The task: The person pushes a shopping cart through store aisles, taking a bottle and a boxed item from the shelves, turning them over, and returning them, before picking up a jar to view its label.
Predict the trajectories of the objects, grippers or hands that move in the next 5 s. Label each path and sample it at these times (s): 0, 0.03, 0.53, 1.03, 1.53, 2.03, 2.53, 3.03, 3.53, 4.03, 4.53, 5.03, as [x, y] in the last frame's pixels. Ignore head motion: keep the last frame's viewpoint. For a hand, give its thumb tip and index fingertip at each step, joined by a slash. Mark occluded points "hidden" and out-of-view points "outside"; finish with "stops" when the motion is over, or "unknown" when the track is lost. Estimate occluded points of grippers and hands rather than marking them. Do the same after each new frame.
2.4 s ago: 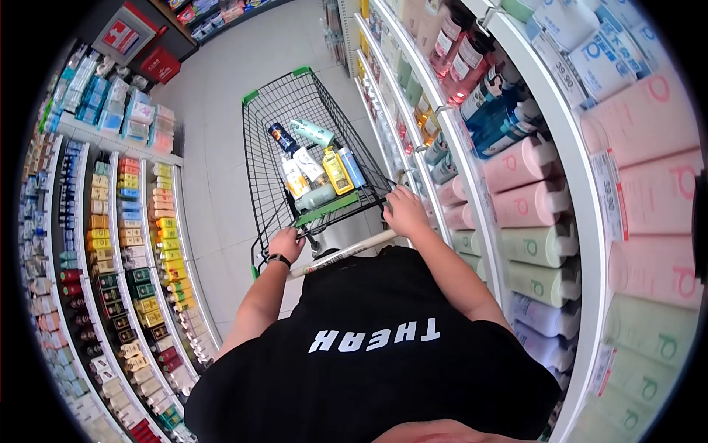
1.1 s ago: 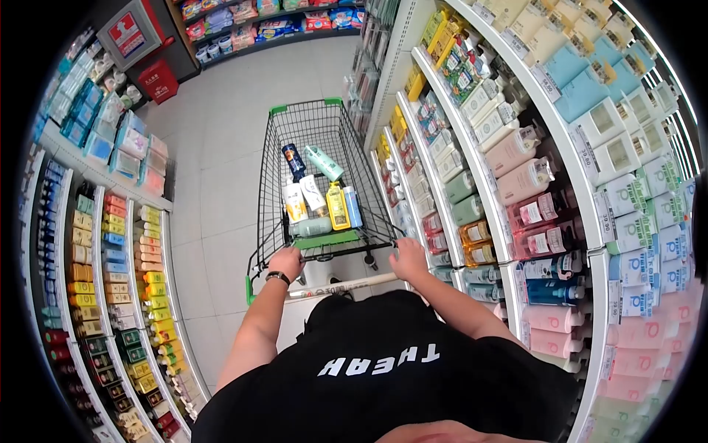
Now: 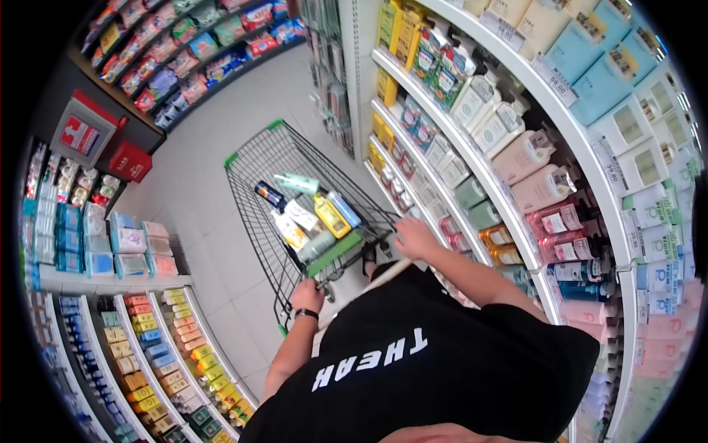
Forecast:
black wire shopping cart with green trim: [304, 216] [302, 214] [282, 178] [273, 165] [253, 164] [230, 157] [204, 157] [187, 173] [173, 186] [164, 195] [158, 228] [153, 268]
left hand: [320, 288]/[315, 287] [318, 285]/[313, 285] [294, 246]/[289, 246] [289, 238]/[283, 238] [282, 226]/[276, 226] [256, 207]/[250, 207] [229, 195]/[225, 197] [221, 193]/[219, 195] [216, 192]/[215, 196] [209, 203]/[207, 210] [205, 213]/[206, 226] [194, 241]/[198, 252]
right hand: [397, 240]/[399, 231] [395, 237]/[397, 229] [360, 185]/[362, 180] [349, 172]/[351, 168] [337, 164]/[336, 155] [308, 149]/[305, 137] [271, 136]/[268, 126] [253, 129]/[248, 121] [223, 125]/[219, 123] [192, 138]/[192, 139] [174, 160]/[174, 161] [157, 194]/[156, 195]

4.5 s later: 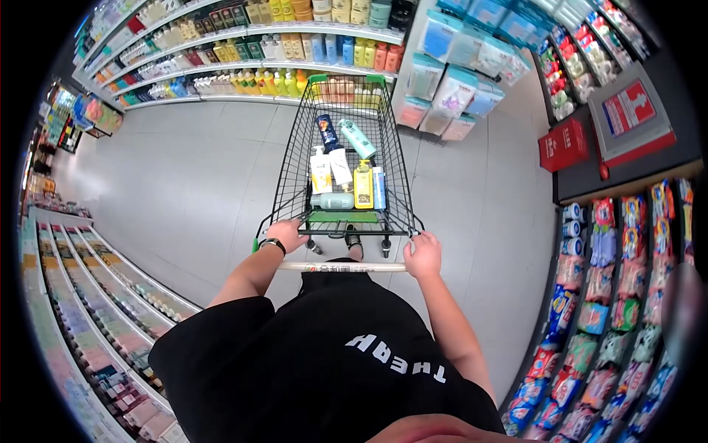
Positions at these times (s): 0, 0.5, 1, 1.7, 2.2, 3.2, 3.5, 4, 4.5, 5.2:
black wire shopping cart with green trim: [344, 166] [317, 126] [303, 109] [299, 90] [295, 75] [252, 69] [233, 70] [214, 70] [192, 78] [183, 75]
left hand: [306, 238]/[297, 227] [298, 202]/[286, 197] [290, 184]/[280, 181] [293, 160]/[285, 164] [303, 143]/[292, 149] [267, 120]/[263, 125] [250, 112]/[246, 117] [243, 97]/[230, 98] [212, 99]/[207, 106] [197, 99]/[195, 104]
right hand: [409, 244]/[413, 241] [395, 188]/[398, 185] [384, 149]/[388, 151] [372, 94]/[375, 97] [357, 65]/[359, 68] [323, 54]/[326, 54] [302, 48]/[305, 49] [275, 43]/[279, 43] [248, 49]/[251, 50] [222, 48]/[225, 50]

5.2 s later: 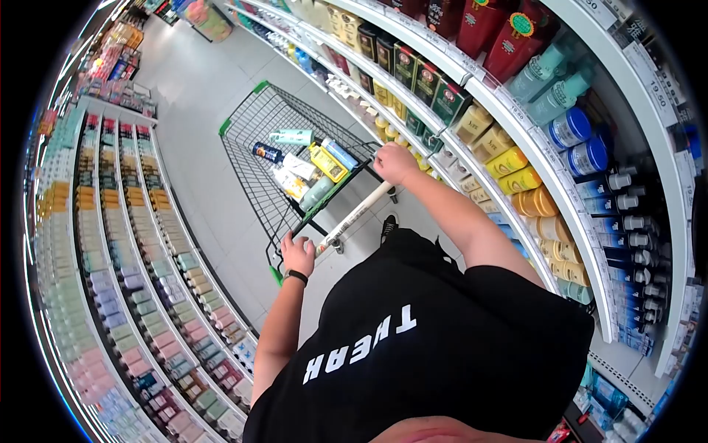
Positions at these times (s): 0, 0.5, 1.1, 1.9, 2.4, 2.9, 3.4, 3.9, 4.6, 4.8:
black wire shopping cart with green trim: [297, 168] [289, 144] [283, 127] [278, 124] [290, 127] [287, 128] [289, 130] [295, 136] [292, 130] [292, 131]
dark green shampoo box: [448, 101] [448, 101] [448, 94] [409, 94] [417, 159] [433, 154] [410, 102] [394, 96] stops
left hand: [311, 243]/[306, 240] [293, 222]/[291, 219] [289, 193]/[284, 203] [302, 185]/[295, 197] [304, 182]/[297, 195] [302, 182]/[294, 196] [299, 203]/[290, 214] [306, 232]/[299, 237] [300, 222]/[291, 228] [299, 224]/[291, 229]
right hand: [377, 161]/[382, 161] [364, 151]/[369, 152] [435, 96]/[445, 86] [429, 93]/[450, 63] [436, 103]/[390, 106] [468, 123]/[423, 114] [450, 66]/[382, 56] [426, 54]/[362, 52] [433, 53]/[363, 43] [436, 55]/[366, 43]

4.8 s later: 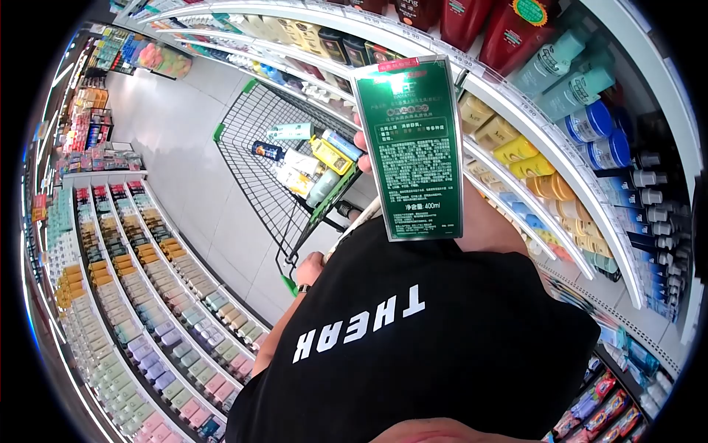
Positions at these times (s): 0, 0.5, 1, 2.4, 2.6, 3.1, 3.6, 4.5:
dark green shampoo box: [412, 150] [386, 148] [395, 154] [423, 189] [440, 192] [426, 129] [432, 100] [434, 93]
right hand: [448, 85]/[365, 91] [397, 97]/[334, 106] [414, 98]/[347, 114] [447, 138]/[394, 150] [464, 149]/[417, 153] [425, 141]/[434, 116] [433, 109]/[442, 89] [437, 95]/[444, 81]

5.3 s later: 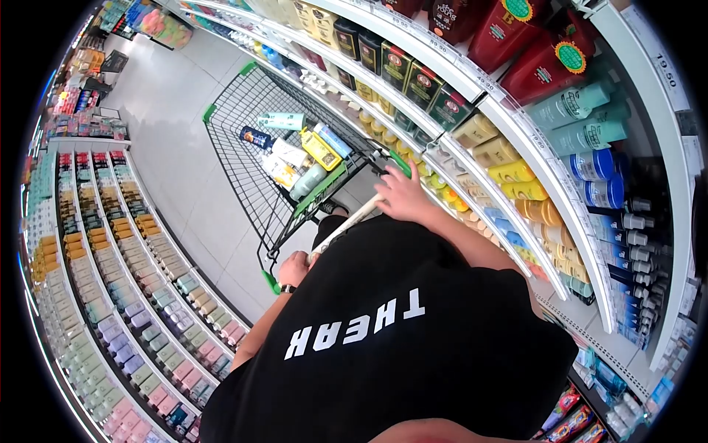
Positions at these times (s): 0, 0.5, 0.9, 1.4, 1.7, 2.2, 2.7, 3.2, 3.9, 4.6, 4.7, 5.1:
black wire shopping cart with green trim: [288, 153] [279, 153] [259, 146] [218, 146] [203, 141] [185, 130] [176, 106] [173, 92] [158, 87] stops
left hand: [315, 255]/[304, 262] [308, 255]/[301, 257] [300, 239]/[291, 249] [263, 216]/[258, 227] [245, 202]/[241, 211] [225, 174]/[220, 185] [198, 157]/[196, 167] [184, 151]/[183, 159] [163, 137]/[162, 141] [155, 143]/[154, 145] stops
right hand: [379, 203]/[382, 188] [366, 196]/[367, 181] [346, 181]/[350, 170] [84, 155]/[90, 196] [37, 256]/[41, 247] unknown

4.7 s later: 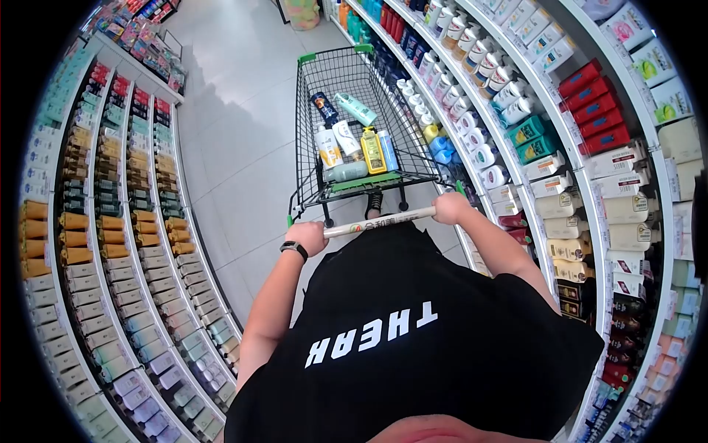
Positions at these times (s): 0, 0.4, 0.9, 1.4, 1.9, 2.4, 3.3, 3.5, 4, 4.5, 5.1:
black wire shopping cart with green trim: [346, 137] [349, 130] [352, 114] [349, 87] [338, 55] [329, 39] [308, 15] [302, 10] [288, 1] [285, 0] outside
left hand: [325, 237]/[317, 235] [325, 234]/[316, 232] [323, 219]/[314, 217] [319, 184]/[310, 183] [307, 142]/[299, 142] [295, 113]/[291, 116] [279, 70]/[275, 75] [275, 61]/[270, 66] [253, 46]/[249, 49] [239, 45]/[236, 47] [274, 31]/[271, 36]
right hand: [437, 216]/[440, 214] [436, 214]/[439, 212] [434, 199]/[436, 196] [427, 159]/[429, 157] [412, 110]/[412, 111] [395, 76]/[393, 79] [364, 43]/[366, 45] [355, 37]/[359, 38] [330, 24]/[332, 26] [313, 23]/[314, 26] [336, 2]/[338, 2]

